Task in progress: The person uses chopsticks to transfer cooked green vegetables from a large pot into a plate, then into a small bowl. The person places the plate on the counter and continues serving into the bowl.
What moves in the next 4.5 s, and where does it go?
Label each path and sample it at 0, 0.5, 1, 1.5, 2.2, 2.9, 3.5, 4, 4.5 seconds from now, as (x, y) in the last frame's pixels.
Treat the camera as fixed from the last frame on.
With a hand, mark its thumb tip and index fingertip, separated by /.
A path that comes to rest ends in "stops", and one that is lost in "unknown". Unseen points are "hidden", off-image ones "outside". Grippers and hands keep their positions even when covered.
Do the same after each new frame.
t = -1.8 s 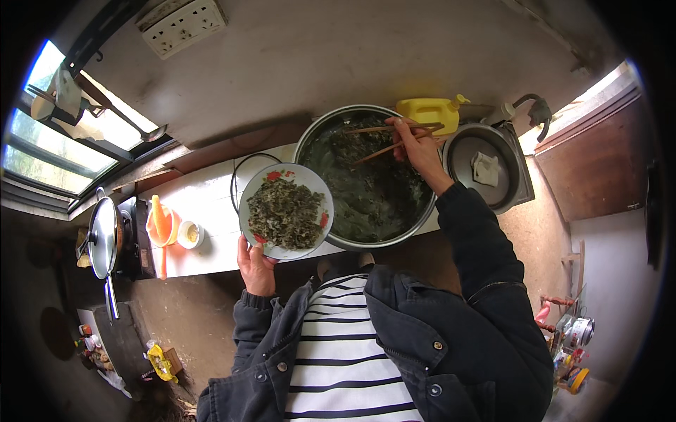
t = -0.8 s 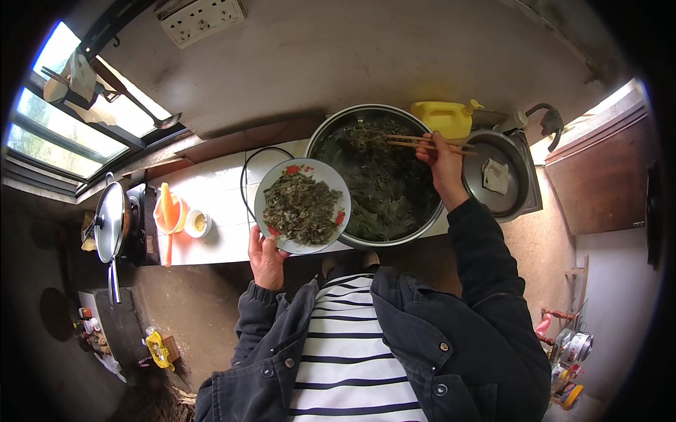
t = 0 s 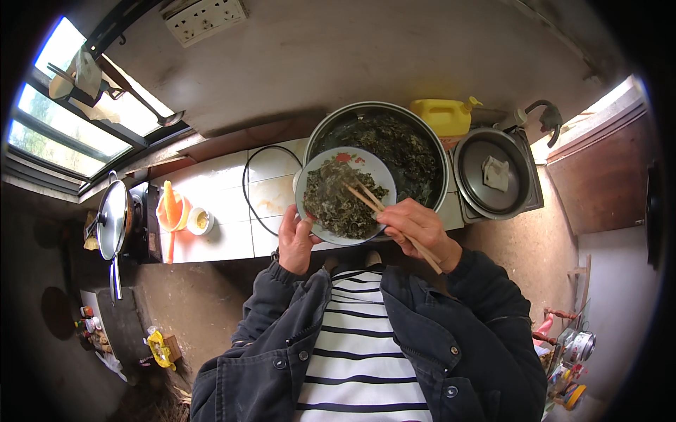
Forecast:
white plate with red flower pattern, holding greens: (345, 195) (345, 197) (343, 196) (329, 193) (304, 199) (310, 196) (322, 194) (301, 202) (301, 201)
pair of wooden chopsticks: (391, 223) (406, 213) (423, 209) (440, 167) (420, 149) (430, 153) (420, 184) (410, 141) (416, 143)
left hand: (308, 218)/(308, 204) (307, 221)/(308, 204) (305, 221)/(305, 204) (295, 220)/(294, 205) (274, 229)/(270, 214) (279, 224)/(277, 210) (291, 223)/(290, 207) (273, 232)/(269, 217) (272, 231)/(268, 217)
right hand: (387, 225)/(384, 217) (406, 224)/(402, 213) (423, 213)/(420, 204) (460, 161)/(446, 158) (424, 139)/(416, 141) (452, 142)/(439, 144) (435, 175)/(417, 170) (422, 129)/(411, 130) (427, 131)/(417, 136)

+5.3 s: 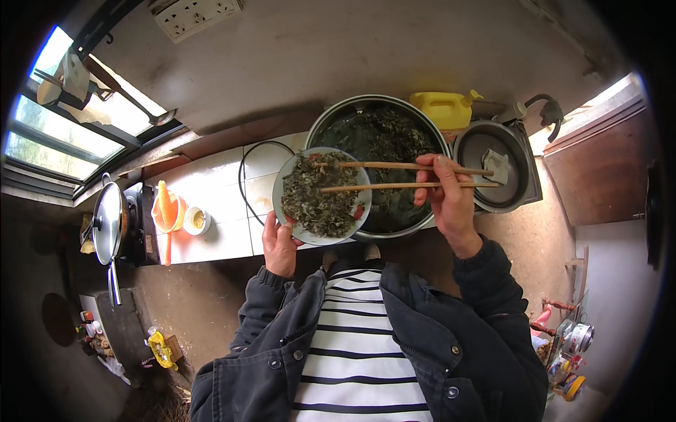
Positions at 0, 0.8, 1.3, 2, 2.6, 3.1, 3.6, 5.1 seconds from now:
white plate with red flower pattern, holding greens: (322, 195) (282, 201) (287, 198) (336, 199) (342, 200) (346, 200) (345, 195) (334, 194)
pair of wooden chopsticks: (414, 176) (402, 165) (410, 166) (396, 194) (411, 192) (386, 216) (420, 214) (449, 184)
left hand: (286, 224)/(286, 209) (255, 233)/(251, 217) (257, 229)/(254, 214) (297, 223)/(298, 205) (303, 220)/(304, 204) (308, 220)/(309, 205) (305, 218)/(306, 202) (298, 220)/(297, 203)
right hand: (442, 159)/(419, 161) (410, 150)/(398, 155) (422, 152)/(412, 158) (401, 191)/(394, 186) (408, 191)/(403, 184) (381, 218)/(377, 209) (422, 217)/(421, 208) (469, 183)/(453, 175)

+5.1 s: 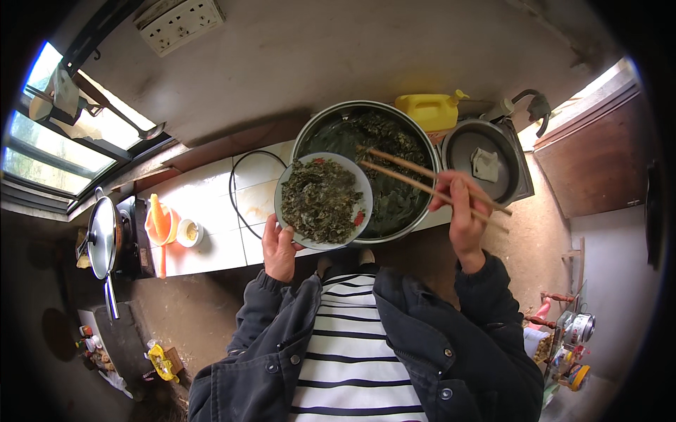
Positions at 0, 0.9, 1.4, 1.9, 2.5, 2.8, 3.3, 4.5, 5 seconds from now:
white plate with red flower pattern, holding greens: (323, 200) (307, 202) (308, 203) (304, 205) (297, 205) (293, 204) (292, 203) (307, 196) (318, 198)
pair of wooden chopsticks: (435, 185) (420, 128) (416, 128) (413, 126) (393, 134) (406, 149) (402, 150) (422, 162) (409, 178)
left hand: (288, 228)/(287, 211) (274, 230)/(270, 215) (274, 230)/(271, 215) (272, 233)/(267, 218) (267, 236)/(262, 221) (263, 234)/(259, 220) (262, 234)/(259, 219) (275, 227)/(274, 210) (282, 229)/(280, 208)
right hand: (455, 182)/(439, 175) (419, 118)/(413, 124) (418, 116)/(409, 123) (416, 114)/(406, 119) (401, 121)/(390, 126) (417, 137)/(407, 141) (415, 135)/(402, 138) (450, 152)/(431, 153) (429, 157)/(407, 162)

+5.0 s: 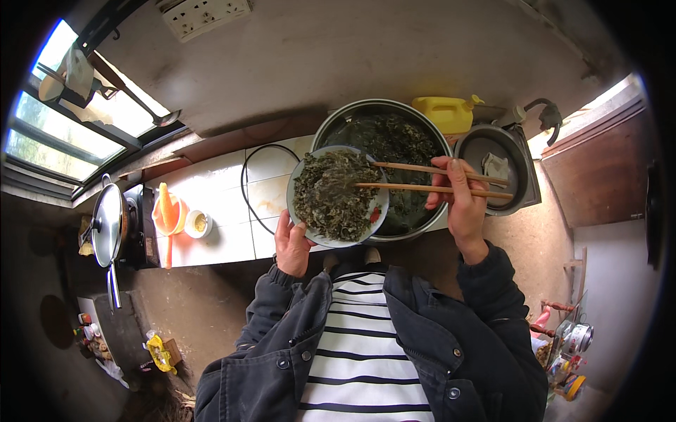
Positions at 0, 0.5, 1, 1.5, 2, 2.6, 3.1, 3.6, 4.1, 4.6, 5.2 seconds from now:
white plate with red flower pattern, holding greens: (338, 195) (338, 197) (338, 196) (337, 196) (319, 197) (320, 196) (321, 196) (315, 196) (313, 196) (314, 195) (334, 191)
pair of wooden chopsticks: (435, 180) (443, 171) (418, 200) (447, 168) (459, 152) (439, 142) (439, 133) (443, 141) (417, 144) (438, 147) (431, 187)
left hand: (301, 224)/(299, 203) (299, 225)/(298, 205) (303, 222)/(300, 205) (301, 223)/(298, 206) (286, 227)/(282, 210) (287, 227)/(284, 210) (288, 225)/(284, 207) (284, 228)/(280, 211) (282, 229)/(278, 212) (284, 227)/(280, 211) (301, 219)/(300, 203)
right hand: (456, 162)/(434, 164) (480, 163)/(456, 161) (430, 197)/(414, 193) (483, 169)/(461, 163) (467, 145)/(457, 141) (432, 132)/(426, 132) (443, 123)/(434, 126) (444, 129)/(434, 130) (420, 134)/(410, 138) (447, 136)/(435, 138) (436, 173)/(419, 174)

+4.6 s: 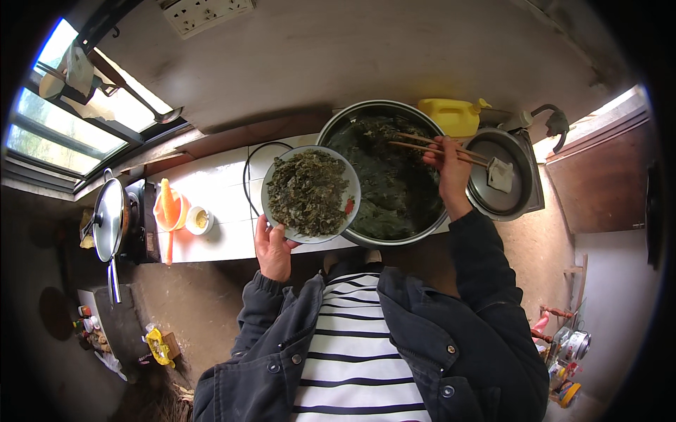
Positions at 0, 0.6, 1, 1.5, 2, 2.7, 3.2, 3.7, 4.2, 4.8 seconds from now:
white plate with red flower pattern, holding greens: (311, 194) (331, 190) (333, 192) (328, 185) (323, 186) (320, 186) (318, 186) (326, 189) stops
pair of wooden chopsticks: (438, 148) (428, 189) (427, 190) (417, 204) (419, 207) (417, 220) (433, 219) (398, 211) (416, 218) (415, 208)
left hand: (280, 226)/(277, 209) (297, 218)/(297, 202) (299, 221)/(298, 202) (296, 219)/(295, 201) (294, 221)/(291, 203) (292, 222)/(290, 204) (291, 222)/(289, 203) (294, 223)/(294, 204) stops
right hand: (447, 137)/(436, 139) (433, 174)/(416, 175) (440, 174)/(420, 176) (444, 198)/(424, 196) (445, 203)/(428, 200) (438, 218)/(419, 208) (458, 214)/(437, 211) (410, 201)/(394, 199) (443, 212)/(419, 211) (453, 207)/(429, 202)

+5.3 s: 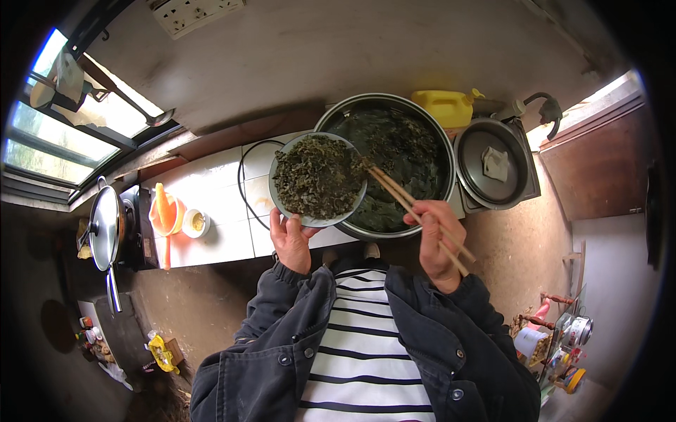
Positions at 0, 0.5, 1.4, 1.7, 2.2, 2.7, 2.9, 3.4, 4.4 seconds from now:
white plate with red flower pattern, holding greens: (318, 179) (321, 179) (320, 182) (344, 192) (355, 200) (328, 196) (300, 194) (291, 197) (285, 199)
pair of wooden chopsticks: (416, 212) (405, 220) (455, 160) (418, 129) (424, 161) (469, 150) (446, 149) (426, 148) (389, 159)
left hand: (294, 217)/(289, 201) (298, 215)/(292, 201) (292, 218)/(286, 202) (305, 221)/(304, 203) (315, 223)/(316, 205) (291, 224)/(290, 207) (269, 226)/(265, 210) (262, 233)/(257, 217) (258, 235)/(252, 219)
right hand: (424, 213)/(417, 207) (405, 219)/(401, 211) (477, 154)/(461, 150) (440, 115)/(421, 118) (432, 147)/(416, 153) (480, 142)/(467, 140) (444, 142)/(436, 139) (424, 140)/(417, 139) (384, 159)/(382, 155)

